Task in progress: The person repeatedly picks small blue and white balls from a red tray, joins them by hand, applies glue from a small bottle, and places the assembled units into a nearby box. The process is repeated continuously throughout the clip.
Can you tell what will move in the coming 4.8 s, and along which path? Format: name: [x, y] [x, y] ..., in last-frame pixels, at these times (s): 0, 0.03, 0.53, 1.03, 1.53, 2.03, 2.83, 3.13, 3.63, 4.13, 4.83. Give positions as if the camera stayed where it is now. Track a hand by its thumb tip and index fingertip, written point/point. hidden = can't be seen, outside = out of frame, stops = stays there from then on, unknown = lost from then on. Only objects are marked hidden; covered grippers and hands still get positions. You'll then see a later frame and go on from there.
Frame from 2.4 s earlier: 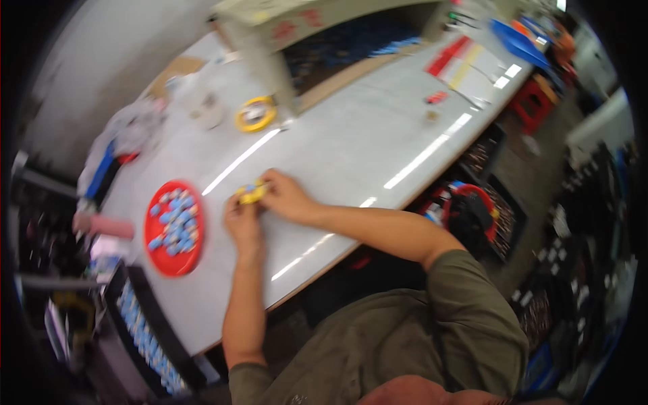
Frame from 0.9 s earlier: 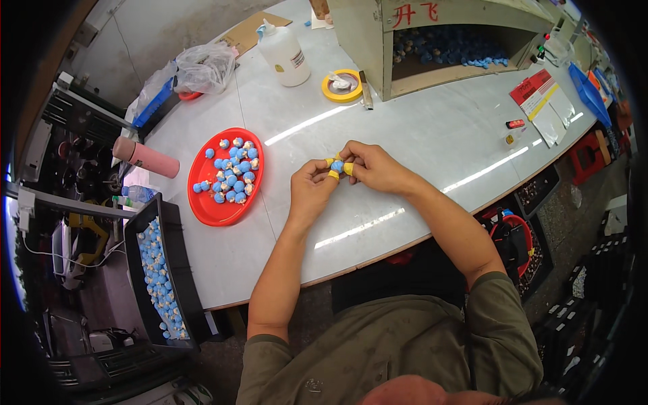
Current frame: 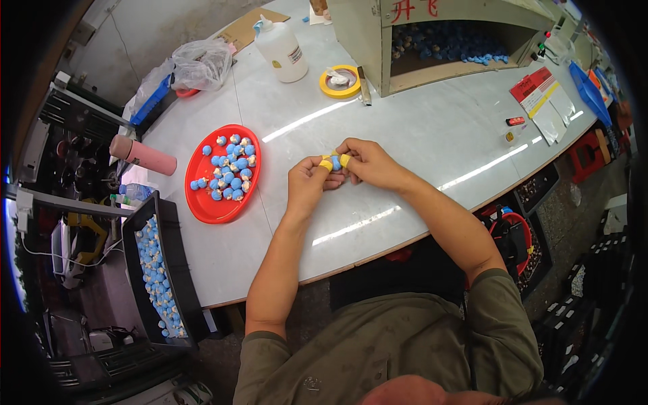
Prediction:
small clear glue bottle: [511, 135] [511, 135] [511, 135] [511, 135] [511, 135] [511, 135] [511, 135] [511, 135] [511, 135] [511, 135] [423, 147]
left hand: [328, 161]/[334, 162] [327, 160]/[333, 161] [333, 164]/[335, 161] [327, 161]/[331, 158] [235, 164]/[244, 147] [306, 155]/[311, 148] [325, 160]/[331, 156] [346, 168]/[350, 165] [345, 174]/[351, 168] stops
right hand: [345, 162]/[338, 160] [345, 162]/[338, 159] [347, 164]/[340, 160] [345, 160]/[338, 155] [356, 135]/[353, 129] [414, 83]/[416, 77] [425, 80]/[426, 70] [352, 183]/[342, 161] [367, 182]/[362, 157] [510, 169]/[528, 164] [420, 153]/[422, 138]

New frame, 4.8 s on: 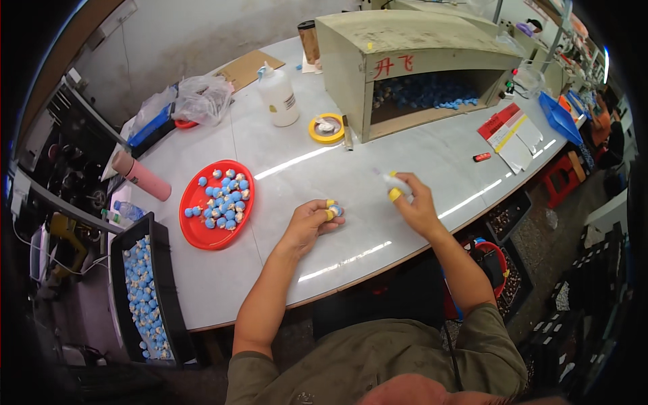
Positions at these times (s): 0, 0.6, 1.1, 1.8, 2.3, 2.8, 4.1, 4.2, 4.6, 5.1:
blue and white toy ball: [337, 211] [347, 223] [347, 223] [343, 218] [344, 219] [344, 219] [335, 210] [334, 210] [341, 213] [330, 197]
small clear glue bottle: [398, 185] [370, 226] [368, 225] [362, 236] [364, 230] [363, 229] [486, 173] [484, 167] stops
left hand: [333, 211]/[337, 206] [346, 223]/[349, 217] [345, 223]/[349, 218] [340, 216]/[342, 213] [340, 218]/[343, 214] [339, 218]/[344, 214] [333, 212]/[333, 205] [334, 213]/[334, 206] [337, 216]/[338, 206] [330, 200]/[327, 193]
right hand: [395, 191]/[398, 177] [364, 228]/[368, 217] [361, 229]/[364, 217] [356, 236]/[358, 225] [359, 232]/[362, 220] [358, 231]/[361, 219] [477, 162]/[484, 156] [450, 151]/[453, 143] [407, 112]/[406, 100] [351, 190]/[346, 187]

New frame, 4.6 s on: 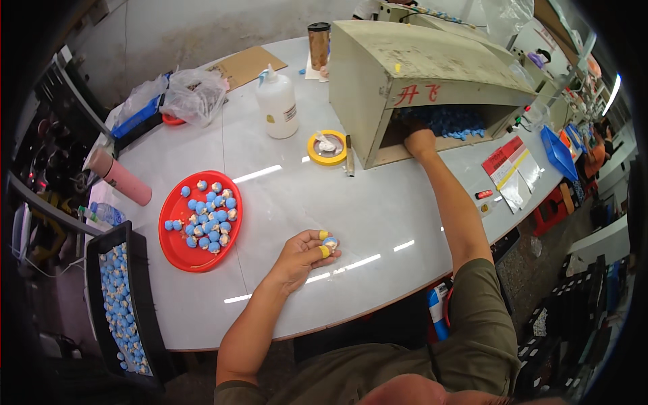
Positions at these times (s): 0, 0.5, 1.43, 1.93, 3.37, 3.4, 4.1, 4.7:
blue and white toy ball: [331, 244] [321, 227] [322, 222] [324, 226] [326, 230] [325, 230] [324, 238] [325, 240]
left hand: [328, 248]/[328, 236] [322, 231]/[318, 221] [314, 226]/[316, 219] [319, 229]/[320, 222] [320, 228]/[323, 225] [320, 228]/[323, 226] [320, 231]/[324, 234] [321, 232]/[325, 234]
right hand: [407, 135]/[407, 122] [346, 224]/[340, 220] [335, 226]/[330, 213] [337, 227]/[330, 216] [333, 229]/[333, 227] [333, 228]/[333, 227] [327, 225]/[334, 235] [329, 227]/[334, 236]

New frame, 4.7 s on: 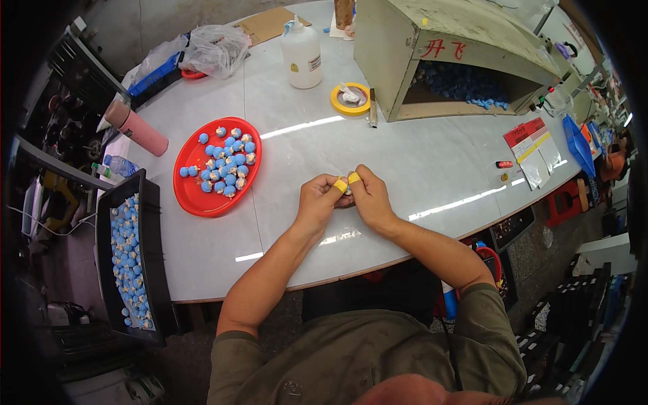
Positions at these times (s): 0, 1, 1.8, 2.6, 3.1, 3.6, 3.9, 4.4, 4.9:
blue and white toy ball: [347, 189] [344, 172] [344, 182] [343, 178] stops
left hand: [344, 180]/[348, 182] [338, 171]/[340, 167] [340, 185]/[342, 180] stops
right hand: [352, 177]/[356, 186] [351, 170]/[347, 166] [354, 185]/[349, 179] stops

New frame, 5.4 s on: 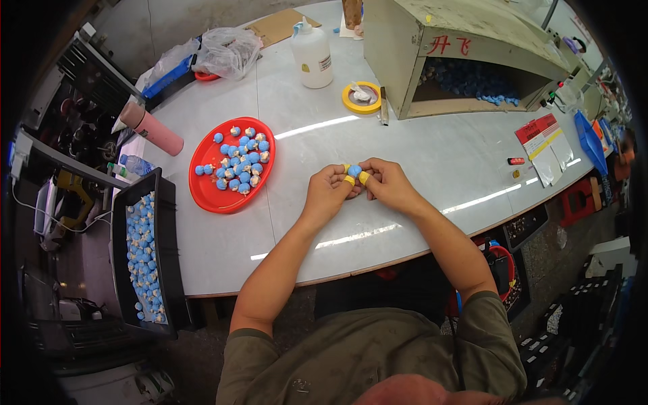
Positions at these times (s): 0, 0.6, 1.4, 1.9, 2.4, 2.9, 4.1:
left hand: [351, 178]/[353, 170] [351, 175]/[352, 168] [352, 177]/[350, 167] [352, 180]/[353, 173] [350, 177]/[352, 173] [352, 178]/[352, 171] [246, 156]/[244, 150]
right hand: [362, 175]/[358, 172] [364, 173]/[357, 170] [365, 171]/[358, 164] [365, 176]/[360, 171] [365, 176]/[361, 171] [368, 176]/[360, 171] [367, 164]/[362, 158]

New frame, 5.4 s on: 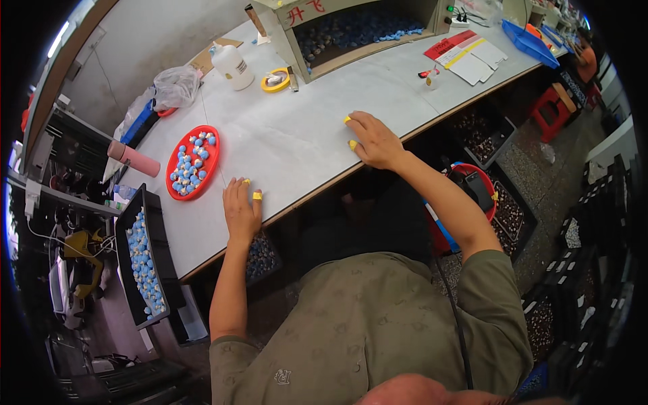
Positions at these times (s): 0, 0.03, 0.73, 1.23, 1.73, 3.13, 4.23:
left hand: [257, 193]/[247, 181] [257, 193]/[248, 181] [256, 193]/[246, 182] [254, 194]/[244, 182] [255, 193]/[244, 182] [245, 200]/[237, 188] [249, 198]/[239, 184]

